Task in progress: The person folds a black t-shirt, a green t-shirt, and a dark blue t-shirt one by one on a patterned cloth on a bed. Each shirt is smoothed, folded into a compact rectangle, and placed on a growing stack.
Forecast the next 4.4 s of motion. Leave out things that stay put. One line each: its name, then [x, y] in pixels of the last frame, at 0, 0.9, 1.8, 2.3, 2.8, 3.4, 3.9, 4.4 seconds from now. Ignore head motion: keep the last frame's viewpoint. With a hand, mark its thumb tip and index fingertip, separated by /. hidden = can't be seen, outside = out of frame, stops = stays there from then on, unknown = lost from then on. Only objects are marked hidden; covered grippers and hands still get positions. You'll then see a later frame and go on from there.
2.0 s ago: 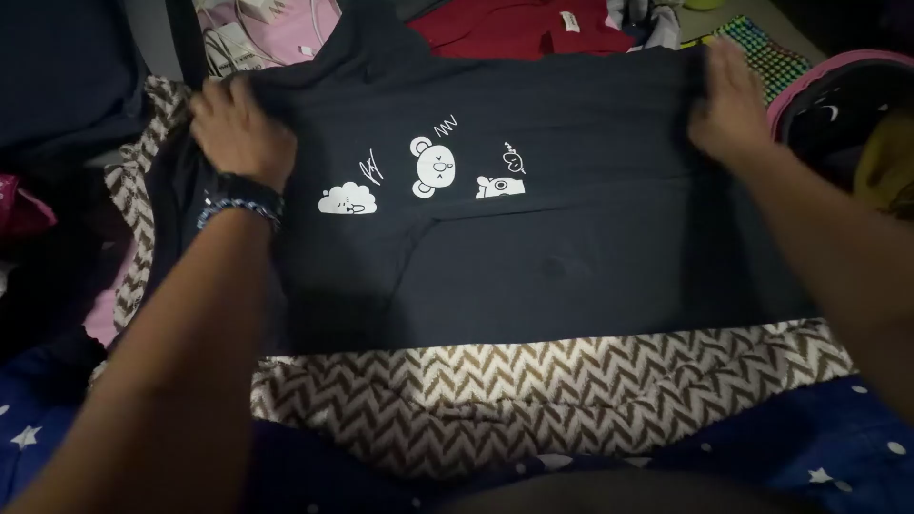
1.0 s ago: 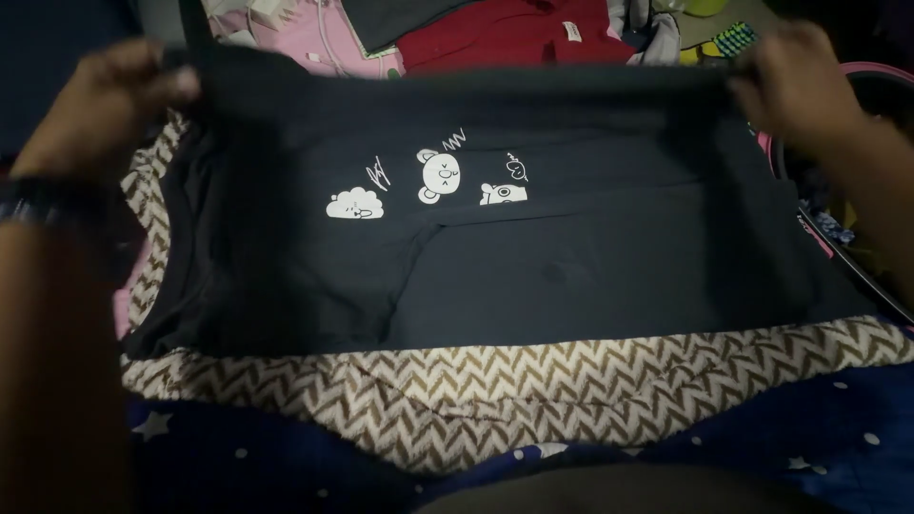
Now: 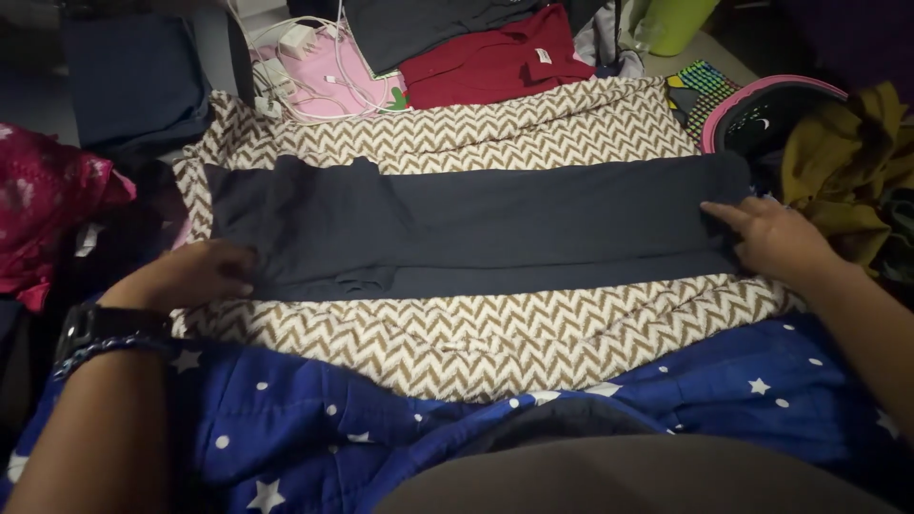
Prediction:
black BT21 t-shirt: [478, 228] [482, 232] [488, 230] [483, 229] [483, 229] [490, 228] [498, 228] [490, 228]
left hand: [253, 295]/[259, 264] [267, 198]/[257, 211] [265, 189]/[271, 203] [293, 206]/[277, 207] [238, 171]/[230, 176] [274, 206]/[233, 183] [356, 218]/[332, 181] [345, 225]/[317, 188]
right hand: [739, 250]/[703, 203] [417, 197]/[413, 176] [387, 190]/[399, 185] [395, 206]/[404, 191] [394, 207]/[402, 191] [402, 203]/[408, 187] [428, 217]/[442, 171] [608, 211]/[619, 172]

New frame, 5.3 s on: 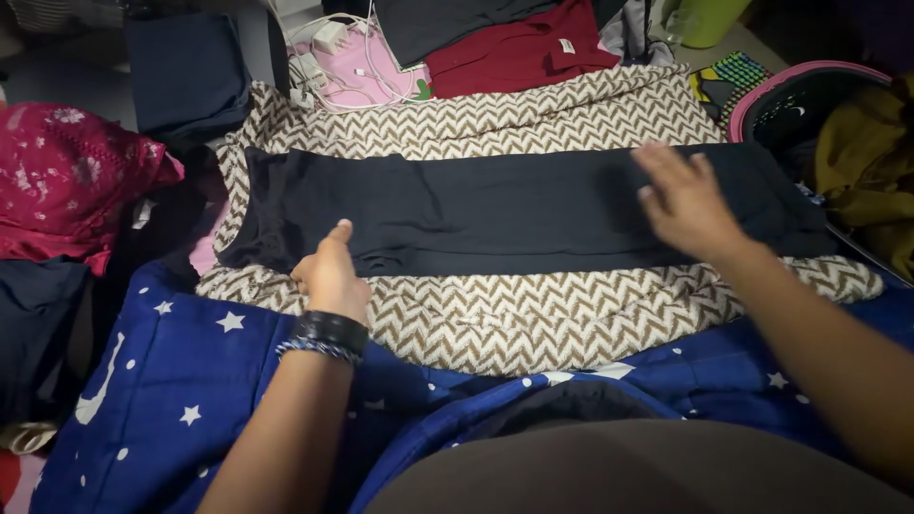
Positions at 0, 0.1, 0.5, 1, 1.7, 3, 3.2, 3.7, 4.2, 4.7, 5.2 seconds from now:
black BT21 t-shirt: [514, 211] [513, 213] [515, 202] [585, 188] [663, 183] [655, 197] [651, 200] [672, 201] [579, 163] [514, 194] [518, 186]
left hand: [344, 228]/[309, 271] [338, 227]/[329, 256] [324, 215]/[329, 231] [537, 161]/[554, 83] [525, 262]/[558, 210] [544, 179]/[524, 145] [520, 182]/[509, 144] [589, 207]/[573, 144] [487, 172]/[476, 78] [422, 214]/[383, 180] [504, 180]/[478, 124]
right hand: [646, 194]/[638, 154] [611, 208]/[596, 171] [519, 264]/[493, 243] [699, 110]/[626, 133] [745, 176]/[749, 156] [698, 171]/[712, 141] [739, 172]/[776, 143] [740, 197]/[773, 192] [695, 159]/[708, 151] [621, 179]/[651, 172] [554, 161]/[572, 106]

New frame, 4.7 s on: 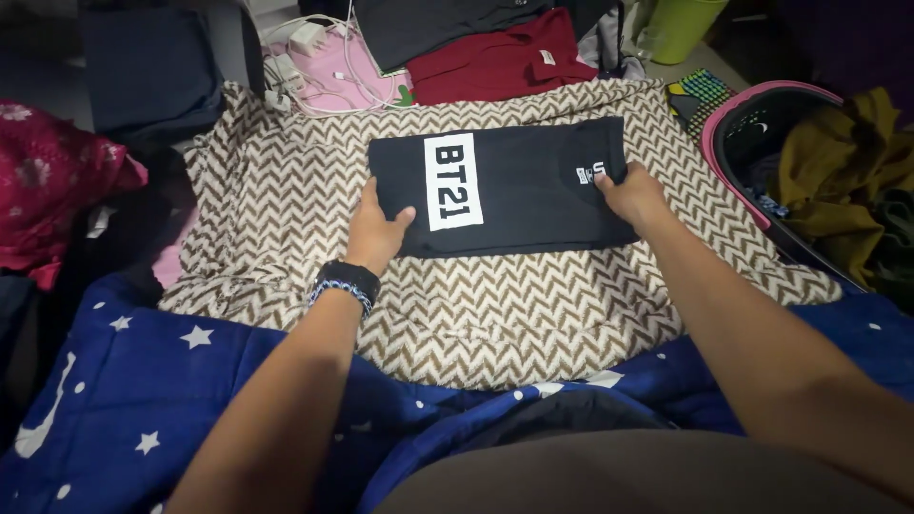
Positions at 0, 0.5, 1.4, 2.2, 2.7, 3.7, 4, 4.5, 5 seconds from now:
black BT21 t-shirt: [503, 188] [509, 181] [517, 193] [526, 50] [472, 1] outside stops
left hand: [409, 208]/[370, 173] [492, 174]/[467, 118] [416, 233]/[410, 211] [385, 71]/[385, 33] outside [451, 122]/[421, 67] [503, 146]/[477, 69] [530, 190]/[502, 111] [582, 226]/[570, 142]
right hand: [602, 177]/[630, 170] [540, 157]/[559, 103] [620, 237]/[600, 257] [676, 8]/[641, 13] outside [564, 128]/[560, 120] [555, 168]/[558, 124] [597, 199]/[603, 138] [683, 222]/[693, 176]

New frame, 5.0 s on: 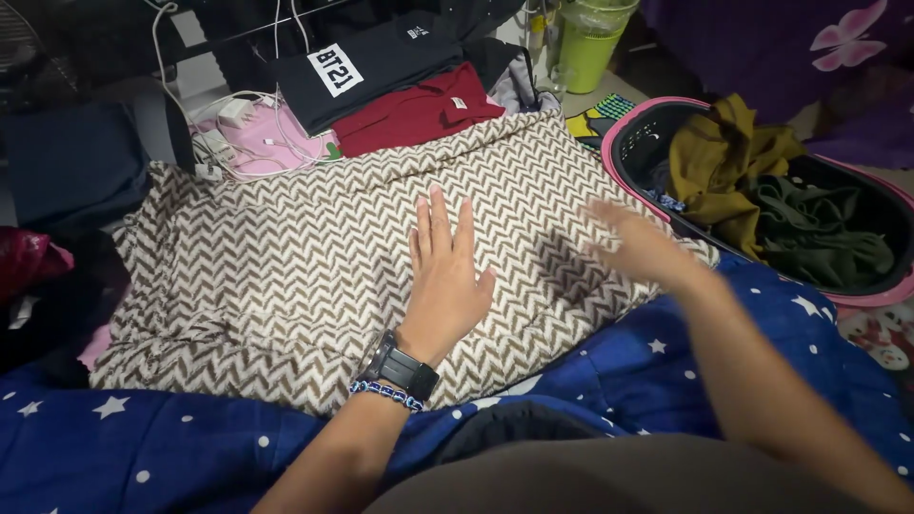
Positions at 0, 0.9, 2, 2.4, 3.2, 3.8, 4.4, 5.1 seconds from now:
green t-shirt: [814, 231] [788, 208] [493, 164] [357, 179] [374, 264] [367, 269] [398, 279] [404, 296]
left hand: [491, 272]/[462, 200] [565, 318]/[569, 299] [368, 162]/[422, 155] [105, 185]/[155, 149] [314, 268]/[315, 249] [338, 248]/[331, 247] [344, 275]/[348, 250] [371, 238]/[409, 226]
right hand: [587, 248]/[587, 206] [835, 199]/[820, 192] [648, 201]/[652, 129] [594, 65]/[586, 43] [546, 276]/[544, 253] [487, 238]/[491, 213] [487, 188]/[476, 194] [427, 266]/[408, 196]

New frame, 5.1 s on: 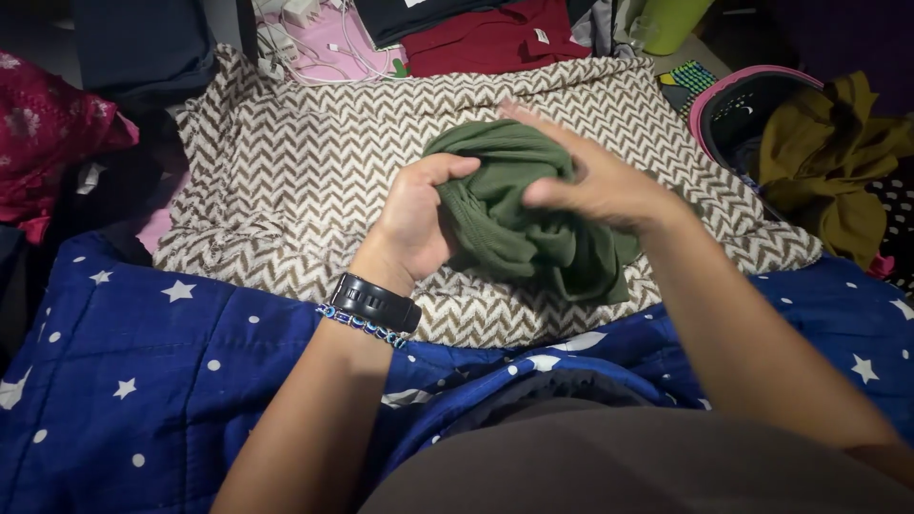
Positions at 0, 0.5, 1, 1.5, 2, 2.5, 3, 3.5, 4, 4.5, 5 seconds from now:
green t-shirt: [521, 211] [546, 201] [533, 203] [509, 213] [532, 220] [573, 187] [545, 208] [533, 164] [563, 187] [511, 188] [493, 189]
left hand: [463, 160]/[500, 155] [495, 198]/[492, 128] [436, 156]/[490, 149] [392, 143]/[476, 143] [480, 200]/[496, 182] [440, 180]/[440, 155] [514, 232]/[502, 262] [406, 163]/[432, 143] [528, 203]/[550, 205] [372, 148]/[460, 134] [363, 146]/[448, 133]
right hand: [525, 196]/[513, 121] [605, 162]/[551, 135] [570, 163]/[559, 151] [532, 192]/[547, 227] [600, 143]/[565, 137] [748, 48]/[726, 31] [584, 206]/[623, 253] [682, 120]/[625, 107] [707, 106]/[656, 101] [560, 233]/[580, 213] [559, 177]/[557, 151]

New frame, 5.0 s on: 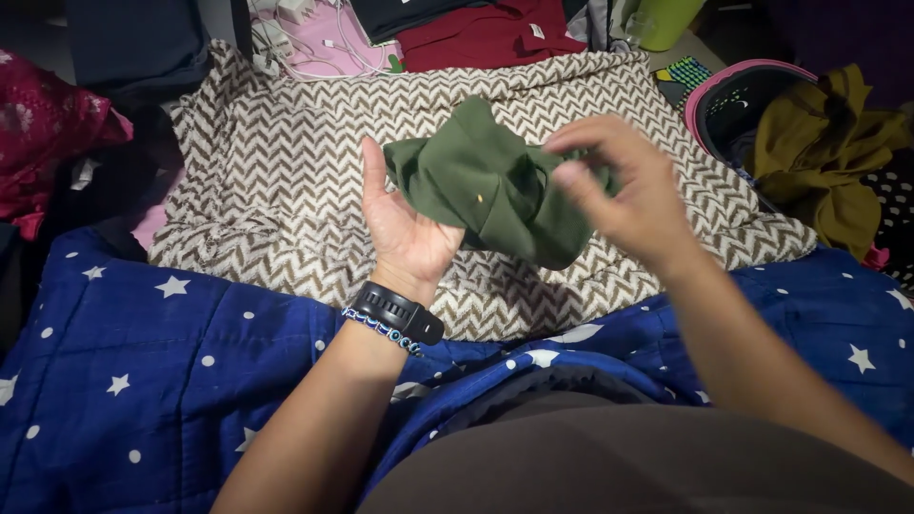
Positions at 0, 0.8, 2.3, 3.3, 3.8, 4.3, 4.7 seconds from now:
green t-shirt: [493, 186] [490, 173] [516, 192] [521, 216] [530, 236] [518, 233] [549, 197]
left hand: [361, 143]/[447, 130] [388, 143]/[453, 125] [390, 148]/[446, 133] [467, 146]/[507, 152] [497, 183]/[514, 187] [506, 193]/[512, 179] [464, 215]/[483, 181]
right hand: [560, 173]/[558, 147] [494, 191]/[506, 167] [608, 169]/[610, 170] [533, 215]/[518, 189] [577, 138]/[582, 135] [550, 182]/[527, 180] [640, 97]/[598, 110]

